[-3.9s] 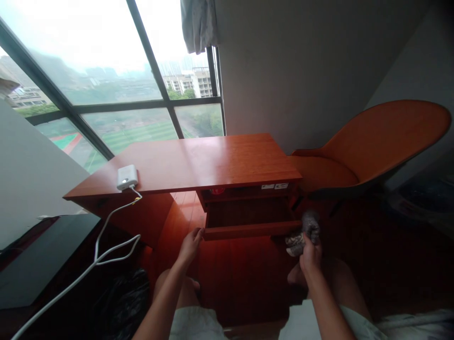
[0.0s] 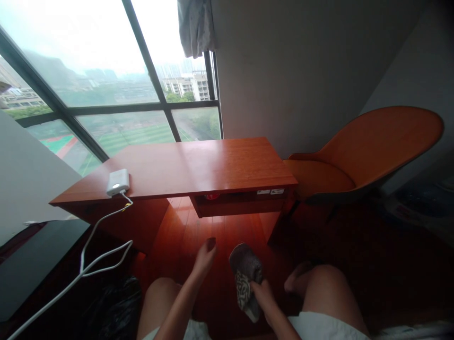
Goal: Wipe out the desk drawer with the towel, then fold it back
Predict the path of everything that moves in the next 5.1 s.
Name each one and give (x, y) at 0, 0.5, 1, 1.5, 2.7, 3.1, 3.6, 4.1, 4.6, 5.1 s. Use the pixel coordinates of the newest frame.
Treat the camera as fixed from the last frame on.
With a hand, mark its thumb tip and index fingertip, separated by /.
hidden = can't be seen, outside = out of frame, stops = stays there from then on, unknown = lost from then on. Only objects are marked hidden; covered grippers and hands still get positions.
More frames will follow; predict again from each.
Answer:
gray patterned towel: (245, 276) (250, 276) (249, 265) (249, 263) (247, 238) (255, 249) (253, 246) (249, 259) (253, 249) (251, 259)
left hand: (218, 246)/(217, 240) (248, 286)/(244, 260) (224, 270)/(227, 266) (219, 261)/(221, 252) (245, 229)/(246, 224) (256, 256)/(257, 231) (238, 250)/(241, 246) (244, 244)/(247, 238) (255, 251)/(253, 231) (245, 242)/(248, 238)
right hand: (251, 282)/(247, 280) (253, 285)/(250, 267) (269, 267)/(265, 258) (279, 255)/(275, 249) (249, 244)/(251, 226) (252, 236)/(253, 229) (266, 234)/(266, 230) (258, 238)/(258, 232) (256, 248)/(255, 233) (271, 246)/(267, 237)

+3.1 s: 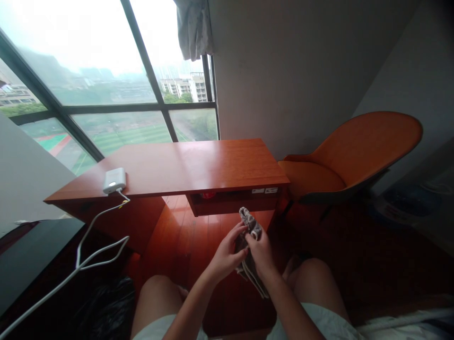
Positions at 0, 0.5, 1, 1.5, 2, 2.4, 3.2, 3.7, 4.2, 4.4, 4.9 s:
gray patterned towel: (248, 244) (247, 241) (242, 253) (246, 244) (244, 253) (238, 250) (241, 201) (235, 155) (236, 161) (235, 157) (235, 168)
left hand: (249, 250)/(250, 227) (232, 245)/(235, 241) (238, 239)/(241, 234) (248, 246)/(246, 227) (239, 237)/(242, 234) (235, 237)/(239, 236) (215, 176)/(217, 176) (219, 117)/(218, 118) (220, 129)/(221, 126) (220, 126)/(222, 123) (219, 176)/(223, 174)
right hand: (246, 232)/(247, 226) (259, 230)/(259, 226) (251, 234)/(251, 229) (248, 242)/(249, 228) (262, 240)/(259, 233) (264, 244)/(260, 233) (265, 178)/(262, 159) (246, 115)/(249, 111) (248, 125)/(249, 122) (248, 123)/(248, 119) (254, 174)/(249, 172)

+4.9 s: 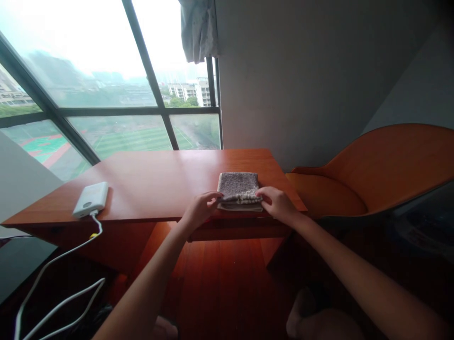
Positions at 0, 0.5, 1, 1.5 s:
gray patterned towel: (239, 190) (239, 189) (237, 191) (228, 191)
left hand: (219, 200)/(224, 196) (228, 219)/(238, 207) (222, 219)/(233, 201) (226, 220)/(231, 206)
right hand: (263, 199)/(257, 196) (254, 218)/(246, 202) (238, 216)/(233, 203) (246, 201)/(242, 191)

